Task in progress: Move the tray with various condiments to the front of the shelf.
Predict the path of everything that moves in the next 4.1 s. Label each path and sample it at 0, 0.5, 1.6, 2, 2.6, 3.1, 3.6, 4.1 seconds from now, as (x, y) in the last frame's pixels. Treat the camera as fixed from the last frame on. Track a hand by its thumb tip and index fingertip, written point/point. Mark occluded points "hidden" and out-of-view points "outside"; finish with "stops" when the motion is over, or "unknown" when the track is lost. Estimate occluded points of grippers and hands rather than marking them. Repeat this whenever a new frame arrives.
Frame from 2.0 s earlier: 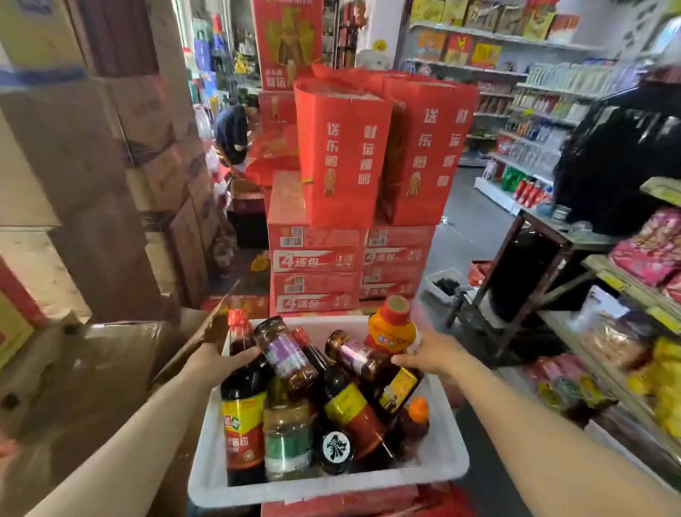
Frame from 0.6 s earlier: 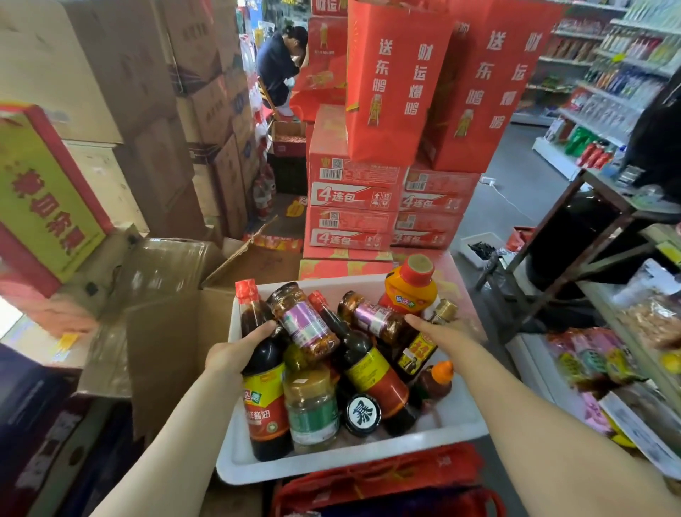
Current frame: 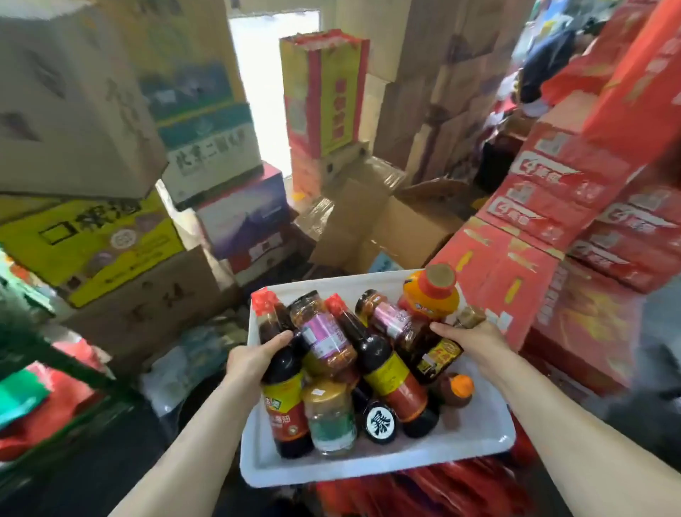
white plastic tray of condiments: (372, 384) outside hidden hidden hidden hidden hidden hidden
left hand: (293, 330)/(273, 350) outside unknown
right hand: (429, 329)/(447, 331) (154, 429)/(202, 402) unknown

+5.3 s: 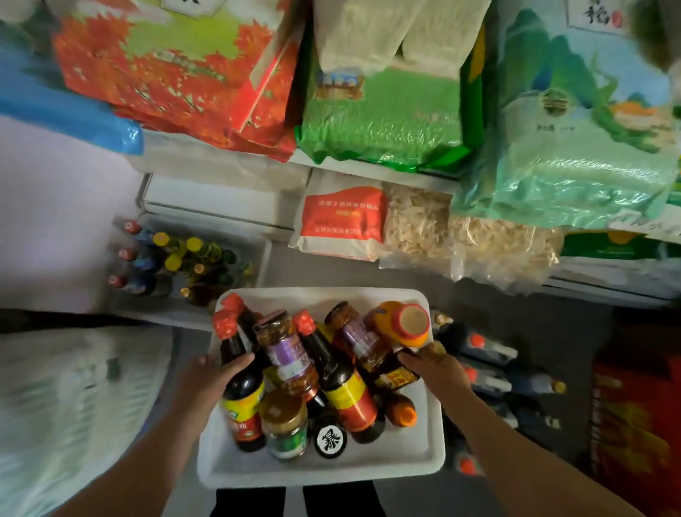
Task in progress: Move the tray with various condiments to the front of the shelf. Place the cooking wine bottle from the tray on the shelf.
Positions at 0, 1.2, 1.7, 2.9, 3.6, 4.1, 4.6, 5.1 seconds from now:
white plastic tray of condiments: (321, 387) (329, 316) (325, 306) (327, 307) (327, 307) (327, 307) (327, 307) hidden
wide cooking wine bottle with yellow and blue label: (200, 294) (200, 294) (200, 294) (200, 294) (222, 307) (227, 303) (172, 293) hidden
left hand: (254, 353)/(235, 365) (295, 289)/(276, 300) (289, 284)/(279, 284) (260, 291)/(243, 282) (224, 313)/(219, 292) (227, 309)/(225, 290) (150, 251)/(156, 246) unknown
right hand: (397, 355)/(410, 360) (378, 301)/(385, 308) (371, 296)/(384, 305) (317, 305)/(340, 302) (232, 318)/(241, 295) (229, 317)/(234, 293) (186, 312)/(193, 292) outside

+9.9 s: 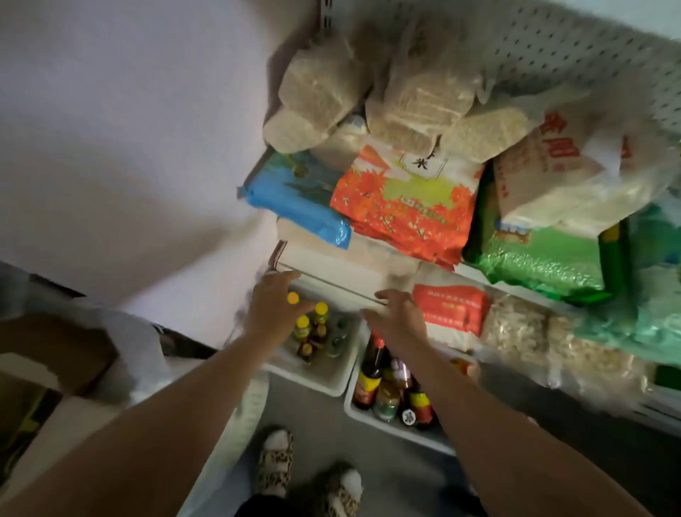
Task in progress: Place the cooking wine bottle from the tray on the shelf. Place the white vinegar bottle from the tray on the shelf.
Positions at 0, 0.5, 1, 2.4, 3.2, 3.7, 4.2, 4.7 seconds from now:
white vinegar bottle with dark green cap: (334, 344) (334, 344) (334, 344) (337, 352) (352, 268) outside outside outside
white vinegar bottle with dark green cap: (342, 327) (342, 327) (342, 327) (356, 327) (452, 268) outside outside outside
left hand: (314, 305)/(298, 278) (324, 357)/(318, 346) (345, 345)/(336, 338) (344, 342)/(342, 337) (401, 151)/(378, 170) unknown
right hand: (361, 310)/(375, 297) (349, 344)/(356, 341) (347, 328)/(352, 323) (359, 316)/(359, 314) (506, 198)/(503, 220) unknown

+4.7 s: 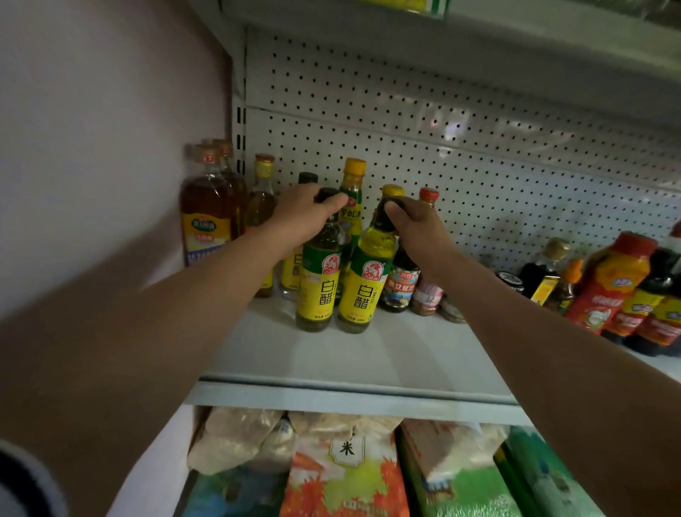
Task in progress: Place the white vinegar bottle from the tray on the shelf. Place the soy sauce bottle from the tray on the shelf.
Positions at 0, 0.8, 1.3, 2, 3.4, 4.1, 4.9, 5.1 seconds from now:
slim cooking wine bottle with red and yellow label: outside outside outside outside outside outside outside (304, 492)
slim cooking wine bottle with red and yellow label: outside outside outside outside outside outside outside (492, 486)
left hand: (348, 194)/(339, 204) (340, 222)/(305, 200) (349, 391)/(302, 365) outside outside outside (377, 509)/(349, 490) (317, 327)/(314, 330)
right hand: (390, 206)/(382, 208) (404, 220)/(414, 209) (412, 392)/(407, 349) outside outside outside (552, 473)/(518, 448) (538, 328)/(504, 311)

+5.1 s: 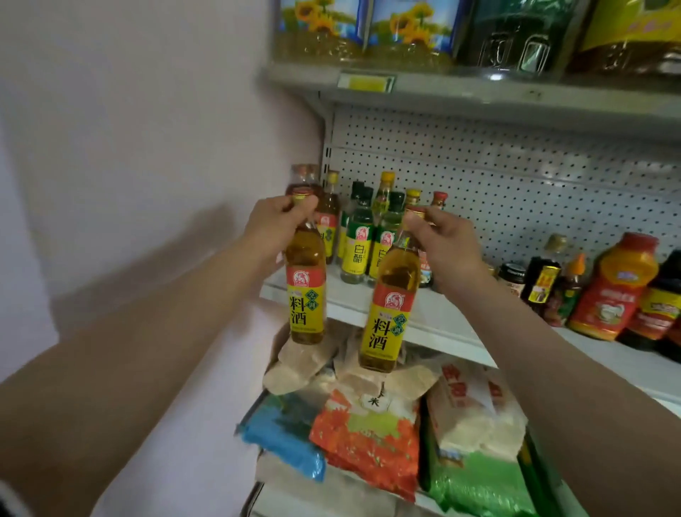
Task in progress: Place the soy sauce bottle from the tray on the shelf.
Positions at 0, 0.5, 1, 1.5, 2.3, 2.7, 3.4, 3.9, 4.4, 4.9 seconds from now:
slim cooking wine bottle with red and yellow label: (305, 277) (300, 222) (312, 223) (316, 226) (323, 226) (312, 215) hidden hidden hidden hidden
slim cooking wine bottle with red and yellow label: (392, 298) (356, 230) (353, 229) (363, 239) (370, 244) (347, 244) (307, 227) (311, 223) (318, 217) (319, 215)
left hand: (315, 203)/(317, 211) (318, 174)/(318, 181) (331, 180)/(332, 187) (327, 225)/(318, 213) (332, 248)/(320, 232) (319, 208)/(310, 188) (317, 225)/(317, 170) (319, 222)/(320, 169) (323, 216)/(325, 166) (324, 213)/(326, 165)
right hand: (407, 214)/(403, 214) (376, 186)/(373, 186) (380, 195)/(376, 193) (367, 259)/(373, 252) (366, 280)/(372, 270) (340, 279)/(351, 274) (308, 261)/(322, 257) (310, 259)/(321, 253) (318, 252)/(325, 260) (322, 249)/(330, 260)

